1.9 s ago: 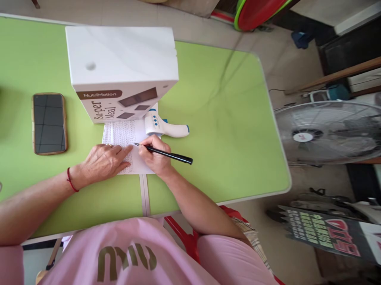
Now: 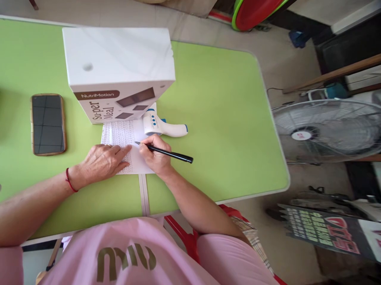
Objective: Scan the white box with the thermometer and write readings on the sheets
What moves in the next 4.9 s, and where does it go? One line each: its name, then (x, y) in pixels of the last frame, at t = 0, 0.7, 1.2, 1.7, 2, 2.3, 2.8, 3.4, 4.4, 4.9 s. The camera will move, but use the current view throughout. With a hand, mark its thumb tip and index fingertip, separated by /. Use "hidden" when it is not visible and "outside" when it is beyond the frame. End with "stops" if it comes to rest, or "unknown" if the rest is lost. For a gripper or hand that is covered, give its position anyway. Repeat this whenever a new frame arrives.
white NutriMotion Super Meal box: (119, 76) (119, 76) (118, 77) (114, 73) (112, 71) (122, 87) (126, 90) (126, 90) (121, 85) (118, 78)
black pen: (165, 152) (157, 172) (121, 169) stops
white and blue infrared thermometer: (163, 127) (163, 127) (163, 127) (161, 126) (164, 124) (143, 151) (141, 149) (139, 150) (155, 142) (164, 127)
left hand: (126, 163)/(128, 147) (104, 131)/(101, 115) (110, 124)/(99, 100) unknown
right hand: (141, 144)/(143, 147) (146, 152)/(139, 153) (140, 157)/(134, 160) (160, 136)/(161, 118) (158, 138)/(168, 119) (136, 168)/(138, 158) (133, 166)/(134, 158) (132, 169)/(131, 158) (148, 164)/(147, 142) (165, 136)/(165, 120)

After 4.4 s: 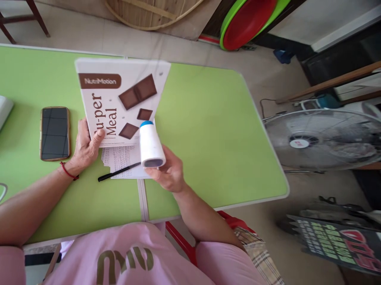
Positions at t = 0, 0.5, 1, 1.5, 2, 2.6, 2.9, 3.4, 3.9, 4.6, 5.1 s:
black pen: (120, 171) (120, 171) (120, 171) (123, 166) (195, 164) (161, 158) stops
white and blue infrared thermometer: (151, 148) (161, 136) (161, 134) (164, 136) stops
left hand: (102, 132)/(102, 119) (105, 136)/(94, 107) (103, 135)/(98, 113) (110, 145)/(97, 131) (130, 175)/(128, 160) stops
right hand: (146, 168)/(145, 148) (163, 144)/(162, 129) (154, 148)/(149, 141) (141, 162)/(139, 162) (156, 154)/(157, 154) (140, 150)/(142, 154) (139, 151)/(141, 155) (138, 151)/(142, 155) (140, 150)/(143, 155) stops

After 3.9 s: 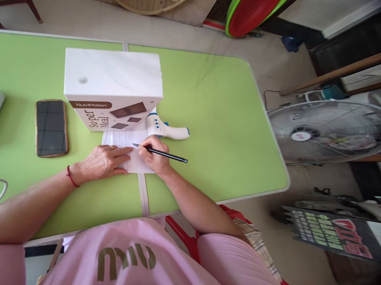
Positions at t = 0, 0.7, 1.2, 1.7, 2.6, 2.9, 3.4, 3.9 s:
white NutriMotion Super Meal box: (113, 89) (113, 89) (113, 89) (113, 89) (113, 89) (113, 89) (109, 86) (104, 83)
black pen: (160, 153) (162, 153) (163, 154) (163, 153) (168, 157) (154, 159) (142, 160) (142, 160)
white and blue infrared thermometer: (166, 130) (166, 130) (166, 130) (166, 130) (166, 130) (166, 130) (163, 129) (163, 142)
left hand: (132, 173)/(128, 158) (132, 172)/(128, 158) (131, 173)/(128, 158) (132, 172)/(128, 158) (131, 172)/(128, 158) (116, 157)/(111, 154) unknown
right hand: (140, 145)/(143, 150) (141, 146)/(144, 150) (141, 146)/(144, 150) (142, 145)/(145, 150) (146, 145)/(147, 148) (146, 147)/(138, 146) (167, 137)/(165, 118) (149, 159)/(149, 154)

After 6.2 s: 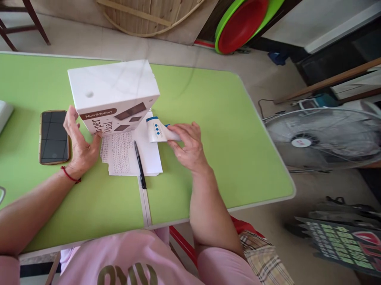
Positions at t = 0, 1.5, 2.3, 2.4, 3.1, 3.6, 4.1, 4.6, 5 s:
white NutriMotion Super Meal box: (114, 97) (115, 85) stops
black pen: (140, 165) (170, 154) (170, 145) (171, 147) (167, 151) stops
left hand: (104, 136)/(79, 111) (168, 273)/(142, 253) (171, 259)/(140, 250) (170, 258)/(138, 251) (160, 248)/(141, 242) stops
right hand: (166, 139)/(166, 127) (157, 142)/(144, 141) (142, 147)/(142, 146) (144, 146)/(144, 144) (143, 146)/(145, 151) stops

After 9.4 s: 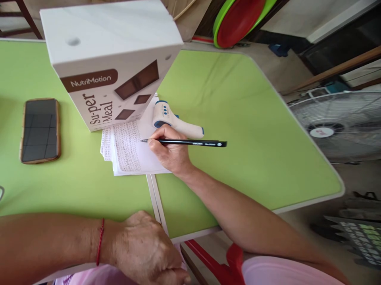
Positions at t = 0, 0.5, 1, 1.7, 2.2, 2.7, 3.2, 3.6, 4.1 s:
white NutriMotion Super Meal box: (111, 62) (111, 62) (111, 62) (111, 62) (111, 62) (114, 71) (118, 84) stops
black pen: (185, 142) (184, 142) (182, 143) (141, 173) (122, 180) (122, 186) stops
white and blue infrared thermometer: (174, 123) (174, 123) (174, 123) (174, 123) (174, 123) (167, 123) (149, 151) (147, 149) (145, 150)
left hand: (181, 279)/(154, 269) (181, 276)/(153, 268) (180, 276)/(154, 268) outside/(164, 282) unknown
right hand: (150, 139)/(155, 145) (151, 140)/(155, 146) (151, 140)/(154, 146) (159, 148)/(152, 153) (146, 172)/(144, 174) (168, 134)/(168, 122) (140, 166)/(143, 161) (138, 163)/(142, 162) (138, 163)/(141, 162)

